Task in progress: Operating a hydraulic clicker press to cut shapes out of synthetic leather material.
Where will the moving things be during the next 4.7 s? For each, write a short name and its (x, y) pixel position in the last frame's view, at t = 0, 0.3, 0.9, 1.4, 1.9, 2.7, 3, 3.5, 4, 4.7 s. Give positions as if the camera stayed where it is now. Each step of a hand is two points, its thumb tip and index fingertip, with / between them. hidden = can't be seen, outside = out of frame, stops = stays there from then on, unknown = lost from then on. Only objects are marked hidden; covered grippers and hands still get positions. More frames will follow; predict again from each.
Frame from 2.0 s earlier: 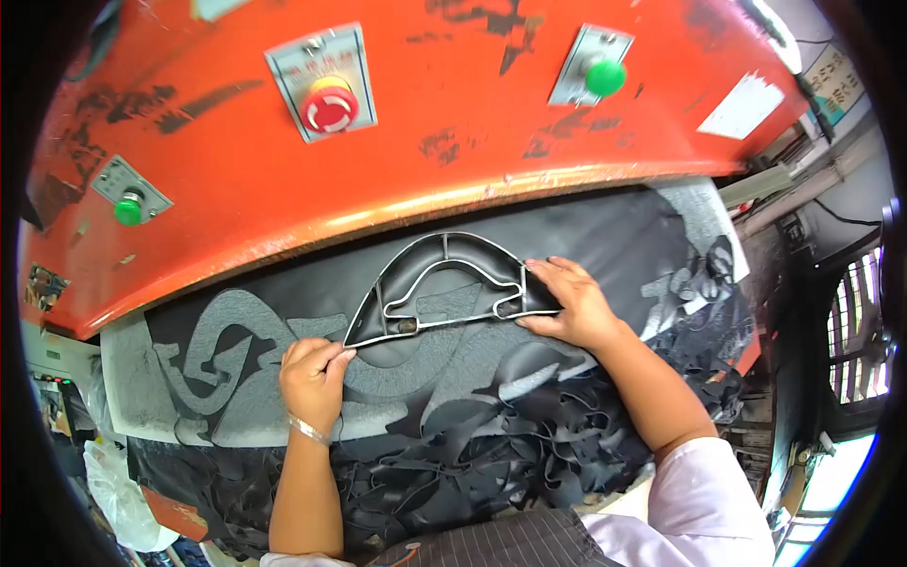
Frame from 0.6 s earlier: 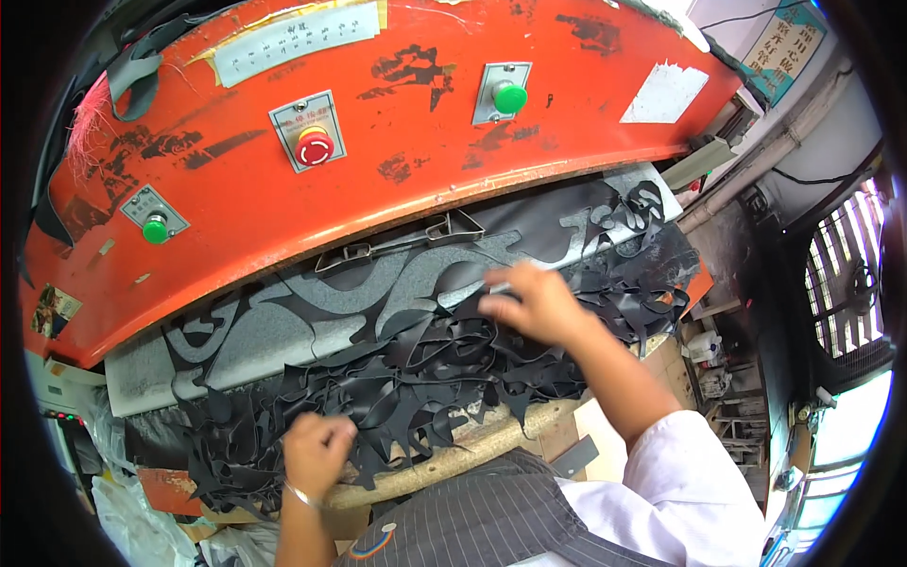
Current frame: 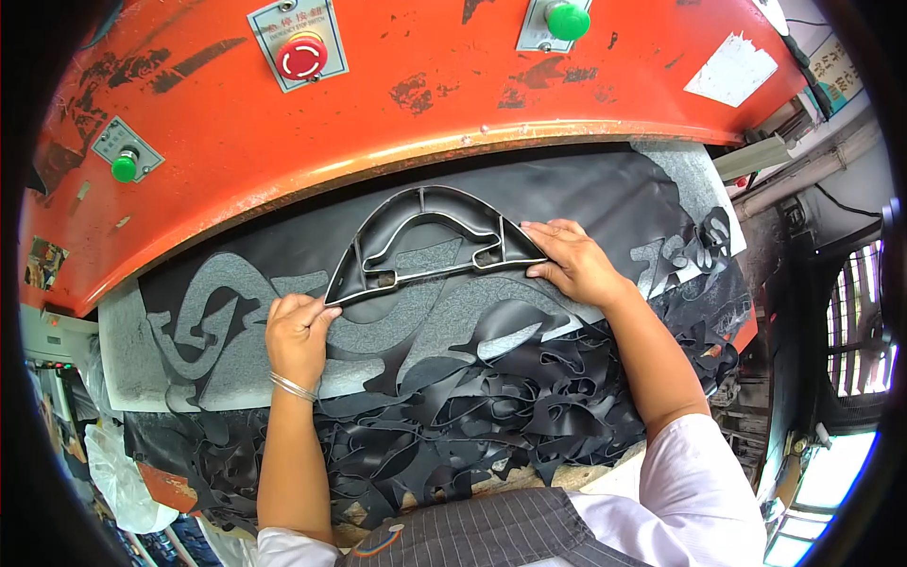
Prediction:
large arched steel cutting die: (429, 242) (431, 239) (436, 296) hidden hidden (417, 287) outside outside outside outside
sliding press table with grey cutting board: (425, 329) (425, 329) (425, 329) (425, 329) (405, 339) (402, 410) stops
left hand: (334, 314)/(327, 301) (337, 312)/(329, 300) (255, 323)/(247, 310) (289, 493)/(284, 503) (432, 524)/(415, 517) (349, 490)/(346, 473) (280, 544)/(352, 529) outside outside outside
right hand: (531, 275)/(525, 231) (530, 273)/(526, 228) (638, 229)/(656, 194) (570, 418)/(630, 383) (476, 507)/(462, 494) (476, 307)/(474, 244) (427, 543)/(397, 559) outside outside outside/(462, 542)

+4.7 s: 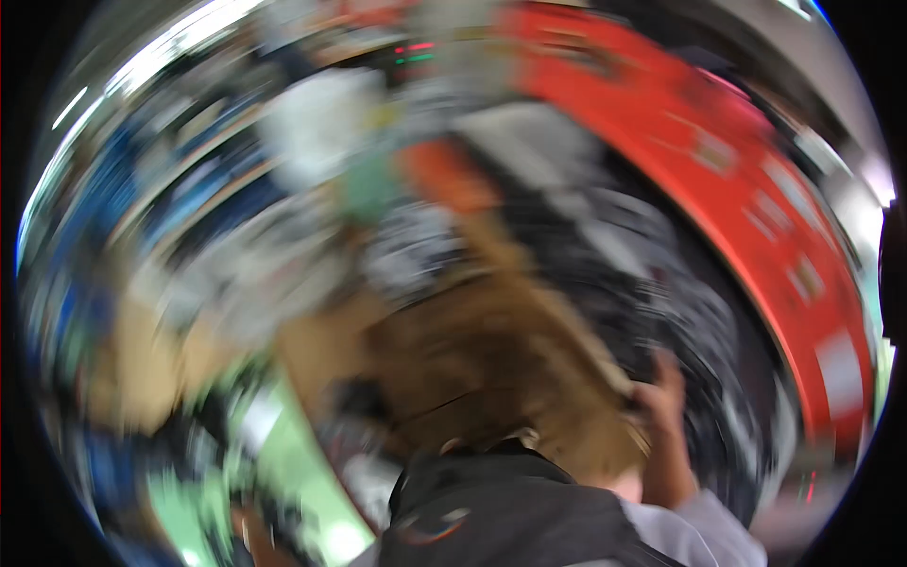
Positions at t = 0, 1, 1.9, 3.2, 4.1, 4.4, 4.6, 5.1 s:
large arched steel cutting die: (652, 337) (764, 347) (765, 345) (763, 336) stops
sliding press table with grey cutting board: (638, 276) (638, 276) (638, 276) (638, 276) (668, 324) (685, 329) (684, 329) (692, 345)
left hand: (272, 469)/(274, 462) (742, 323)/(742, 315) (737, 318)/(749, 298) (735, 288)/(738, 272) (681, 390)/(673, 384) (682, 382)/(677, 375) (701, 371)/(694, 365) (744, 346)/(751, 338)
right hand: (623, 390)/(642, 347) (749, 378)/(754, 359) (751, 379)/(763, 377) (754, 367)/(774, 363) (681, 445)/(701, 431) (699, 436)/(705, 432) (735, 411)/(737, 409) (760, 317)/(760, 315)

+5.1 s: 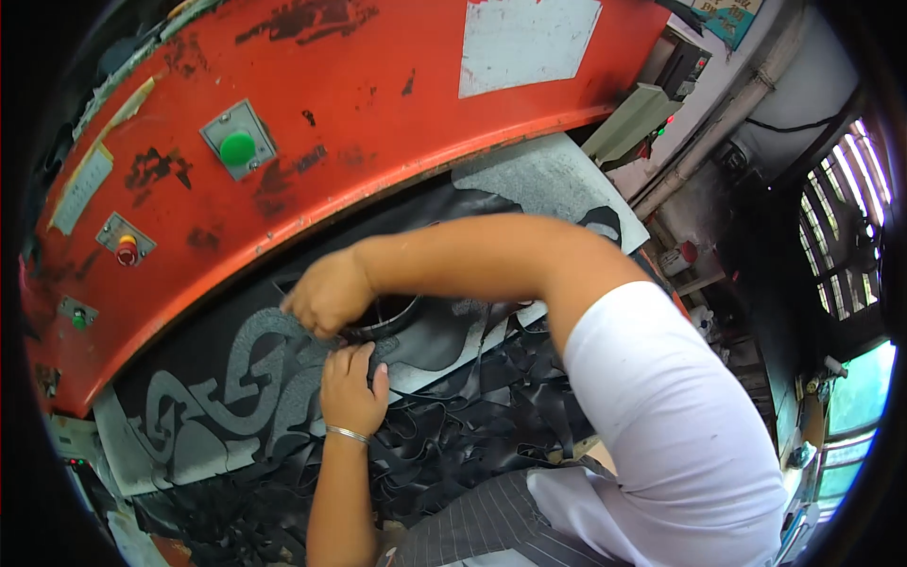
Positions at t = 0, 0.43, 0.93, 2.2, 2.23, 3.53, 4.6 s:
large arched steel cutting die: (368, 308) (408, 254) (418, 241) hidden hidden (432, 319) (526, 437)
sliding press table with grey cutting board: (390, 361) (390, 361) (390, 361) (390, 361) (390, 361) (362, 360) (344, 359)
left hand: (380, 369)/(369, 345) (354, 339)/(332, 317) (345, 317)/(336, 309) (174, 397)/(153, 395) (155, 406)/(134, 409) (410, 544)/(402, 544) (477, 434)/(449, 381)
right hand: (333, 329)/(330, 323) (442, 198)/(447, 193) (480, 246)/(470, 203) (438, 325)/(451, 268) (403, 335)/(418, 275) (517, 479)/(509, 448) (536, 429)/(523, 396)

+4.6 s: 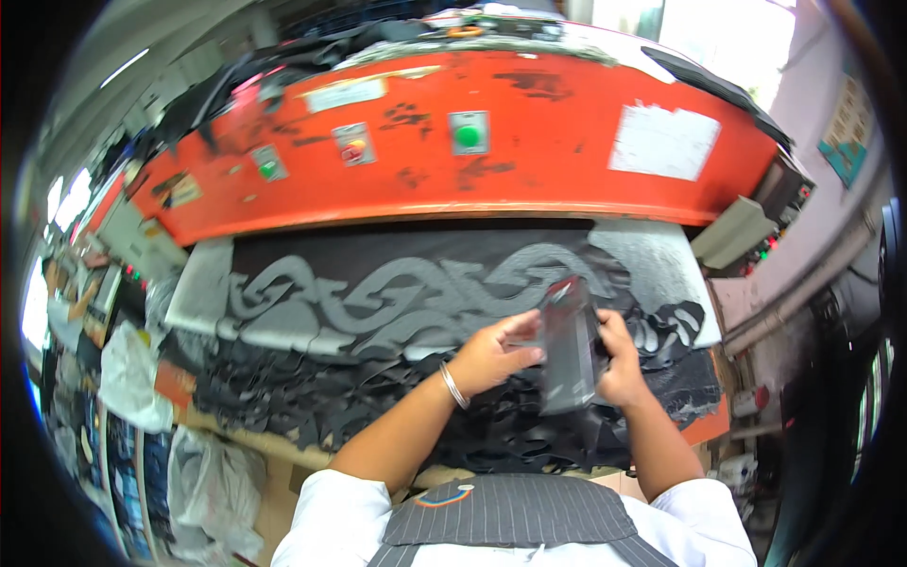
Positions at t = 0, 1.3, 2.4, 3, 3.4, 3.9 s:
large arched steel cutting die: (570, 344) (299, 415) (321, 378) stops
tangle of black leather scraps: (425, 397) (425, 397) (507, 375) (477, 388) (473, 404) (464, 397)
left hand: (532, 353)/(531, 317) (244, 520)/(248, 514) (475, 343)/(473, 338) (468, 458)/(475, 440) (455, 410)/(455, 387) (444, 387)/(444, 383)
right hand: (575, 369)/(578, 335) (335, 448)/(328, 420) (573, 389)/(584, 375) (561, 367)/(567, 353) (498, 379)/(504, 356) (491, 377)/(492, 366)

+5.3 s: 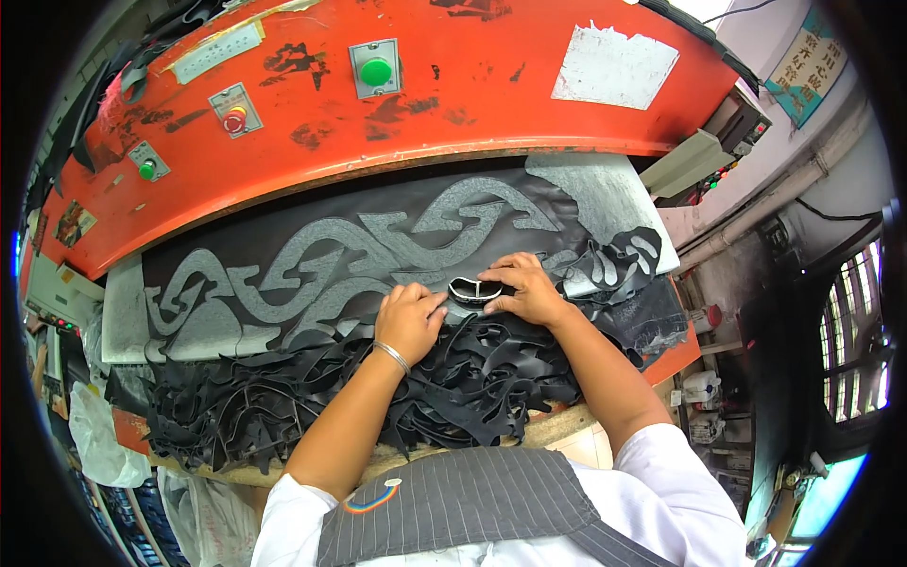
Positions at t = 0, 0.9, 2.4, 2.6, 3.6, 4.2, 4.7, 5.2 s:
small curved steel cutting die: (479, 291) (449, 348) (485, 243) (477, 265) (450, 298) (474, 252) (486, 227) (512, 212)
sliding press table with grey cutting board: (397, 298) (397, 298) (397, 298) (397, 298) (397, 298) (394, 301) (421, 288) (406, 283)
left hand: (442, 314)/(442, 296) (137, 295)/(110, 303) (445, 321)/(442, 278) (448, 317)/(444, 282) (140, 270)/(112, 273) (398, 465)/(395, 458) (396, 445)/(389, 447) (393, 444)/(382, 449)
right hand: (487, 312)/(483, 278) (378, 242)/(407, 215) (476, 247)/(486, 247) (477, 278)/(473, 252) (385, 198)/(418, 177) (415, 484)/(426, 452) (470, 223)/(504, 226) (517, 230)/(506, 200)

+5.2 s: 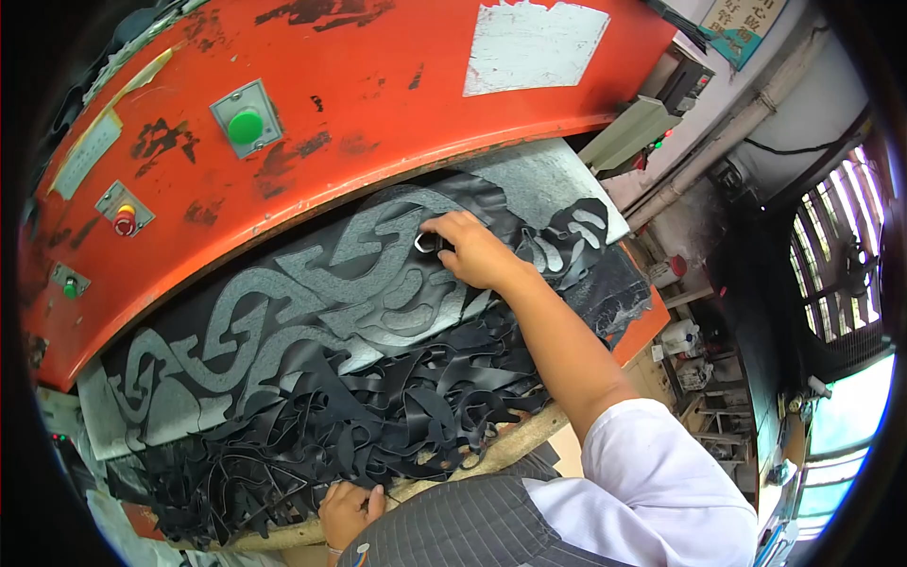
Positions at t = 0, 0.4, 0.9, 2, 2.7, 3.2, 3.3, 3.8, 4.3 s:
small curved steel cutting die: (432, 242) (436, 250) (422, 272) (440, 254) (476, 235) (469, 248) (469, 248) hidden hidden
left hand: (377, 492)/(369, 500) (370, 490)/(363, 501) (92, 357)/(74, 365) (394, 501)/(390, 501) (389, 500)/(388, 506) (271, 480)/(282, 483) (191, 438)/(185, 430) (163, 440)/(161, 439) (387, 501)/(381, 496)
right hand: (444, 257)/(424, 228) (454, 272)/(442, 233) (263, 272)/(287, 211) (439, 270)/(454, 225) (487, 257)/(482, 220) (486, 258)/(495, 209) (428, 280)/(440, 218) (311, 359)/(320, 328) (395, 368)/(401, 343)

